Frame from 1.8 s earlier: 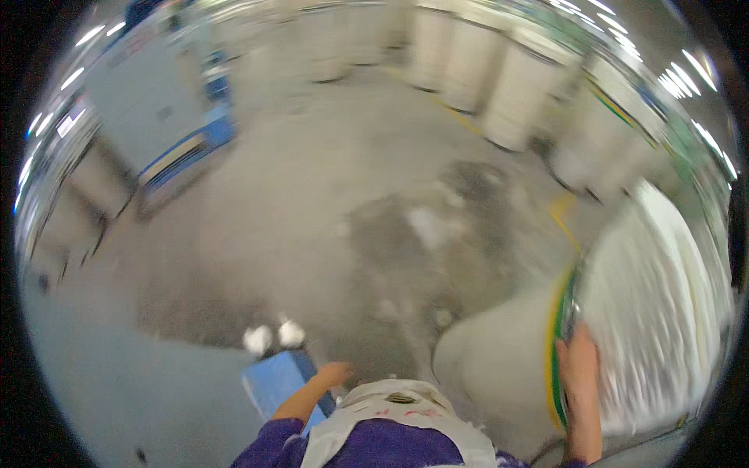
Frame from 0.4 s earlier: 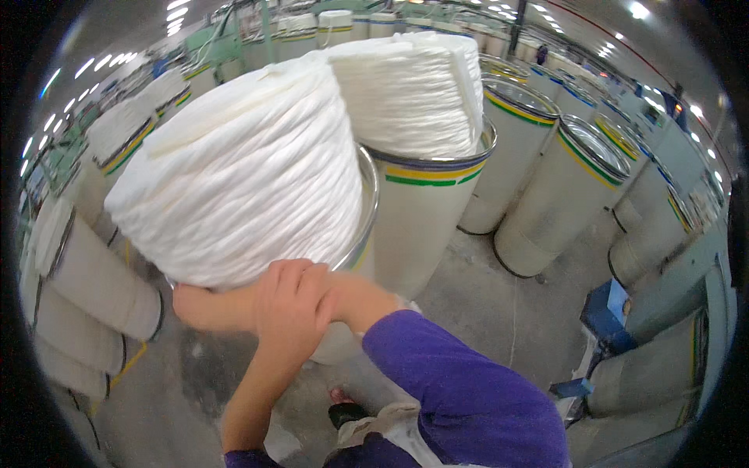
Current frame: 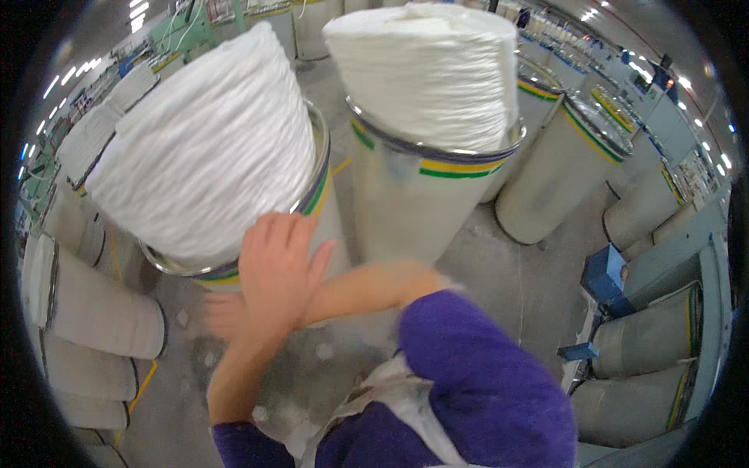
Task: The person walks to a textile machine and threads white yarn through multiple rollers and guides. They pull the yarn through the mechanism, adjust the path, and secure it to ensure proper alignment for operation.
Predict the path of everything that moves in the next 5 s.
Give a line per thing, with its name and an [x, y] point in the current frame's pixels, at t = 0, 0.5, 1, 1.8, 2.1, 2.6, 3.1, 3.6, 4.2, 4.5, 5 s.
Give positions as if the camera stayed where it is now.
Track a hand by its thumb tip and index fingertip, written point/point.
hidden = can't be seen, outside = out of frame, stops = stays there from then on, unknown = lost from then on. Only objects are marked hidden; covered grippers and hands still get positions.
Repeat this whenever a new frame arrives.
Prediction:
striped can full of white sliver: [234, 187] [218, 187] [202, 174] [188, 161] [188, 161] hidden hidden hidden hidden hidden hidden
striped can full of white sliver: [427, 140] [422, 122] [408, 113] [317, 105] [283, 119] hidden hidden hidden hidden hidden hidden
left hand: [323, 250]/[310, 225] [253, 183]/[233, 190] [228, 143]/[211, 154] [311, 290]/[307, 285] [340, 450]/[338, 457] [397, 434]/[402, 434] outside outside outside outside unknown
right hand: [240, 327]/[232, 319] [384, 147]/[392, 131] [382, 151]/[381, 137] [280, 132]/[286, 126] [230, 108]/[232, 107] [235, 412]/[236, 412] [240, 438]/[241, 436] outside outside/[185, 466] outside unknown

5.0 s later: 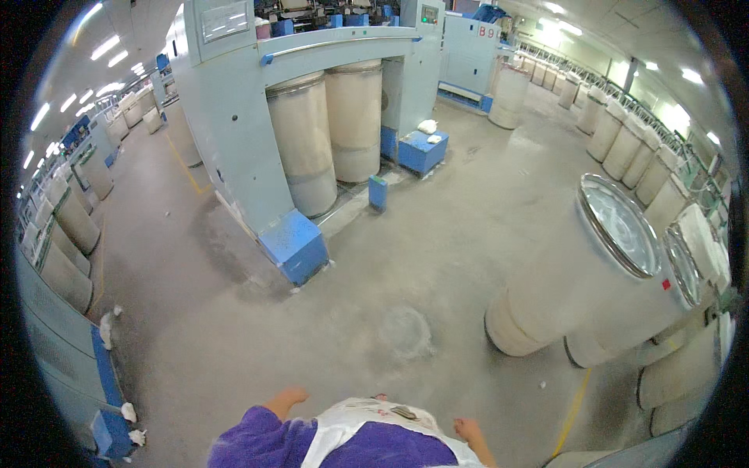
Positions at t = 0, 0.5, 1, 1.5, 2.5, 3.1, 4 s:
left hand: [309, 400]/[307, 396] [426, 289]/[420, 290] [384, 267]/[377, 270] [364, 116]/[356, 103] [332, 50]/[330, 49] [341, 61]/[340, 59] [371, 58]/[365, 58]
right hand: [454, 424]/[454, 422] [492, 338]/[493, 340] [488, 225]/[487, 226] [492, 211]/[493, 215] [390, 40]/[393, 40] [396, 49]/[395, 47] outside

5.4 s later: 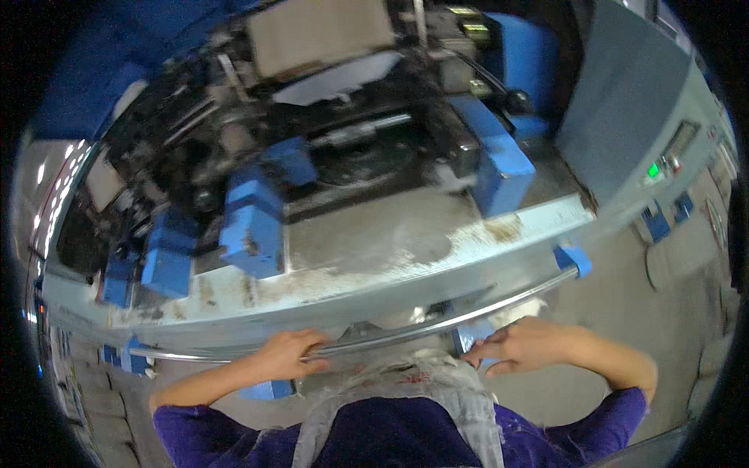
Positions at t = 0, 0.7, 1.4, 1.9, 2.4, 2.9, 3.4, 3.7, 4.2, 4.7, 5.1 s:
hinged beige clearer cloth cover: [320, 33] outside outside outside outside outside stops
metal lever with black knob: [205, 193] [205, 193] hidden hidden [213, 159] [219, 150] [208, 159] [211, 157] [210, 152] [180, 93] [180, 93]
metal lever with black knob: [501, 88] [501, 88] [501, 88] [501, 88] [501, 88] [501, 88] [501, 88] [501, 88] [474, 70] [468, 1] hidden
left hand: [330, 365]/[327, 344] [163, 39]/[151, 32] outside outside [275, 172]/[272, 174] [272, 147]/[277, 149] [256, 163]/[257, 167] [247, 176]/[247, 187] [214, 171]/[218, 195] [155, 46]/[156, 59] [230, 32]/[235, 23]
right hand: [496, 369]/[485, 353] outside outside outside outside outside [476, 77]/[466, 74] [554, 247]/[556, 226] [481, 77]/[472, 90] outside [339, 75]/[331, 64]

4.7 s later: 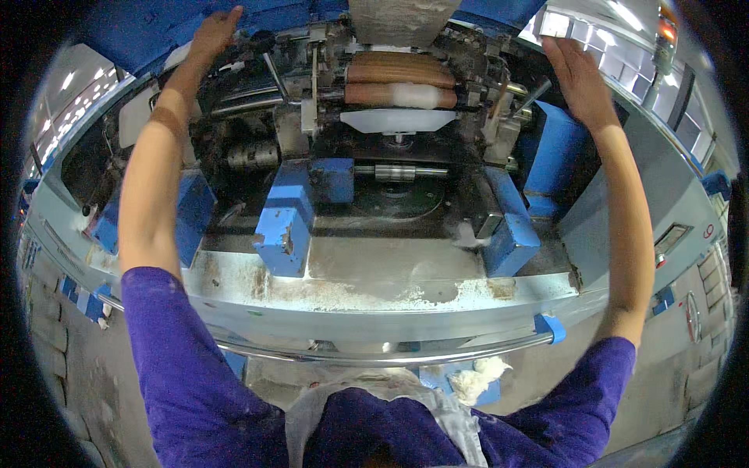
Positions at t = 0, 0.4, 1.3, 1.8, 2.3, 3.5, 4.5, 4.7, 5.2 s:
brown roller with metal ends: [401, 95] [401, 95] [385, 92] [412, 83] [411, 95] [396, 178] [372, 170] [397, 173] [413, 169]
white cotton fibre sleeve: [415, 95] [415, 95] hidden hidden hidden [384, 228] [389, 225] [406, 236] [414, 232]
metal lever with black knob: [536, 94] hidden hidden hidden hidden [516, 193] stops
left hand: [242, 11]/[233, 24] [327, 35]/[331, 28] [319, 29]/[318, 21] [337, 23]/[337, 4] [364, 152]/[357, 57] [417, 173]/[420, 174] [384, 139]/[385, 129] [418, 144]/[413, 139] [453, 141]/[437, 141]
right hand: [542, 52]/[547, 42] [420, 124]/[412, 109] [333, 103]/[306, 94] [389, 97]/[377, 72] [423, 131]/[430, 98] [392, 259]/[349, 207] [346, 196]/[356, 181] [370, 224]/[378, 196] [384, 232]/[395, 202]

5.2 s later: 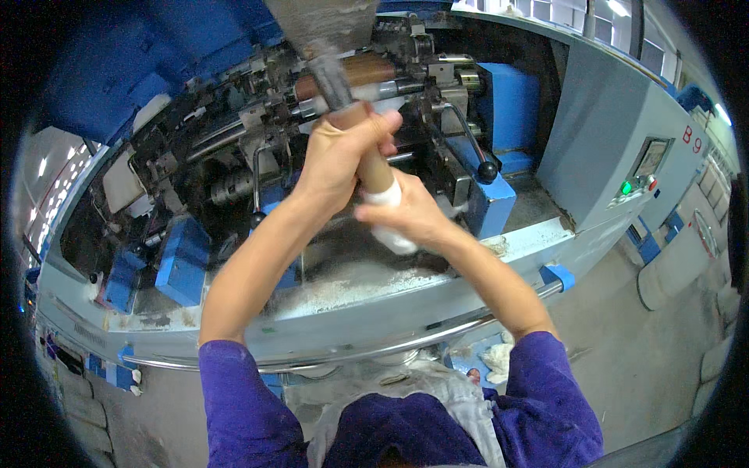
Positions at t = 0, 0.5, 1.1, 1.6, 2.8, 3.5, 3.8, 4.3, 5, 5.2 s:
brown roller with metal ends: [370, 158] [399, 171] [366, 162] [348, 160] [339, 183] [300, 111] [342, 95] [348, 98] stops
white cotton fibre sleeve: [390, 216] [404, 237] [380, 214] [376, 230] hidden [381, 245] stops
left hand: [394, 121]/[381, 125] [421, 183]/[423, 145] [394, 123]/[383, 124] [363, 127]/[354, 120] [320, 169]/[328, 144] [317, 115]/[329, 85] [358, 104]/[371, 77] [343, 78]/[352, 55] [302, 94]/[301, 88] [289, 88]/[291, 83]
right hand: [359, 222]/[365, 193] [394, 254]/[367, 223] [360, 231]/[353, 203] [342, 205]/[346, 190] [366, 271]/[359, 226] [387, 238]/[377, 218] [392, 233]/[383, 209] [403, 206]/[396, 183] [325, 113]/[318, 91] [317, 110]/[316, 79]

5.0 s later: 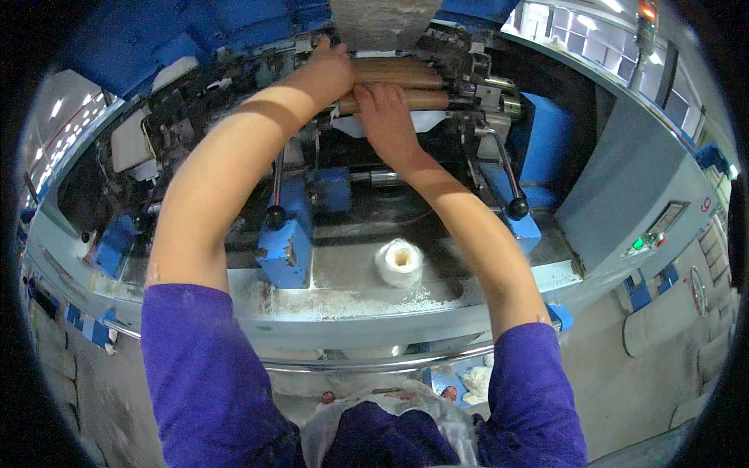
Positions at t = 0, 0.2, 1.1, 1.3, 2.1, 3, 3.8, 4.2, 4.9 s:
white cotton fibre sleeve: [400, 262] [400, 262] [400, 262] [400, 262] [400, 262] [468, 261] hidden hidden hidden
flat metal sliver guide plate: [404, 123] [404, 123] [386, 121] [388, 120] [403, 132] [392, 249] stops
left hand: [339, 85]/[339, 79] [328, 77]/[330, 71] [354, 112]/[336, 110] [358, 145]/[342, 125] [351, 90]/[370, 87] [431, 343]/[414, 266] [262, 256]/[262, 244] [347, 365]/[357, 352] [357, 377]/[356, 351]
right hand: [362, 111]/[359, 86] [353, 106]/[359, 73] [427, 111]/[421, 108] [425, 112]/[421, 111] [420, 147]/[435, 124] [461, 283]/[464, 244] [471, 413]/[458, 401] [381, 118]/[372, 117] [449, 101]/[433, 80]

